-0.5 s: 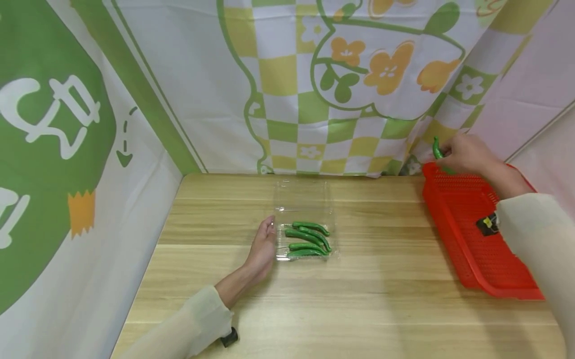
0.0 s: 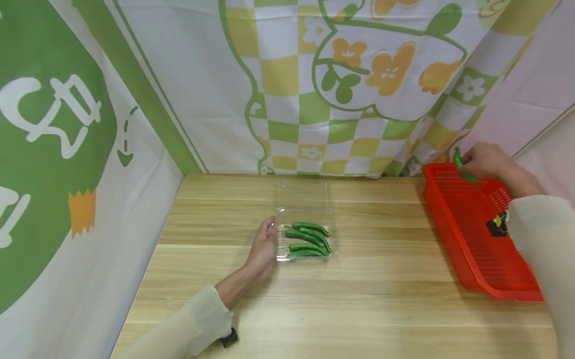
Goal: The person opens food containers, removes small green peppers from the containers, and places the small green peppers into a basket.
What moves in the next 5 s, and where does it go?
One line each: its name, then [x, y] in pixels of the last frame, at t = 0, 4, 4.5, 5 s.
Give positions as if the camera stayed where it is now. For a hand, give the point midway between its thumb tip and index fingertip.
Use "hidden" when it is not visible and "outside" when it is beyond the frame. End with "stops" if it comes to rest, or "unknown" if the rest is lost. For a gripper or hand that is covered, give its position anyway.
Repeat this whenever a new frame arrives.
small green pepper: [462, 168] hidden [458, 221] [458, 221]

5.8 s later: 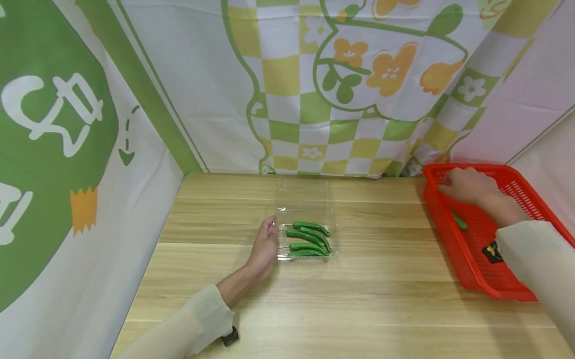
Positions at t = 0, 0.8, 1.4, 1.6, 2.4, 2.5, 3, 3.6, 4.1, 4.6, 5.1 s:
right hand: [432, 190] [413, 191] [382, 199] [371, 202] [341, 215] [336, 219] [322, 230] [308, 236] [299, 241] [298, 243] [294, 244]

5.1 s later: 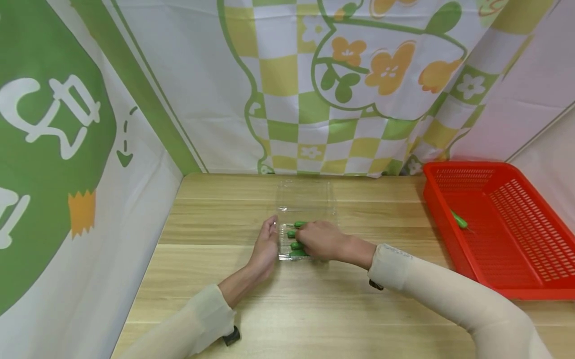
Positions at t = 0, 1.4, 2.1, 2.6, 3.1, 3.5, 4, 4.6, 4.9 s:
small green pepper: [301, 246] [300, 243] [303, 236] [306, 229] [313, 224] [323, 216] [340, 208] [363, 196] [374, 191]
right hand: [294, 244] [296, 244] [297, 237] [299, 230] [305, 224] [314, 219] [330, 210] [354, 200] [363, 195]

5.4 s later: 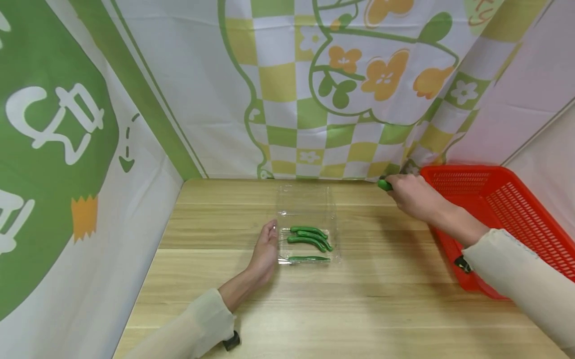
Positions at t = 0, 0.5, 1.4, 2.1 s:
small green pepper: [389, 186] [408, 180] [432, 172] [453, 173]
right hand: [379, 191] [397, 186] [417, 174] [440, 179]

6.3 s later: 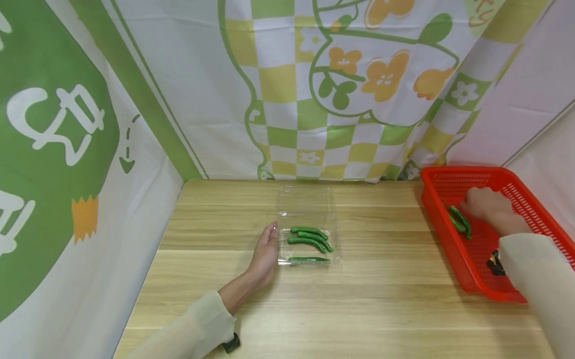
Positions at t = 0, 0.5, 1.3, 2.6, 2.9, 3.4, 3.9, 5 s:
right hand: [455, 206] [448, 195] [416, 188] [347, 202] [334, 211] [318, 224] [305, 241] [295, 256]

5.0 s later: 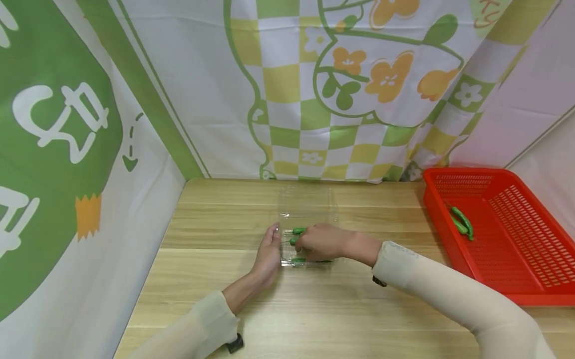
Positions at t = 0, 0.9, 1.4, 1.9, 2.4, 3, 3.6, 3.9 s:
small green pepper: [306, 261] [304, 257] [303, 255] [304, 249] [304, 244] [309, 235] [321, 225] [332, 218]
right hand: [297, 256] [295, 259] [297, 254] [300, 250] [301, 247] [307, 239] [316, 230] [322, 222]

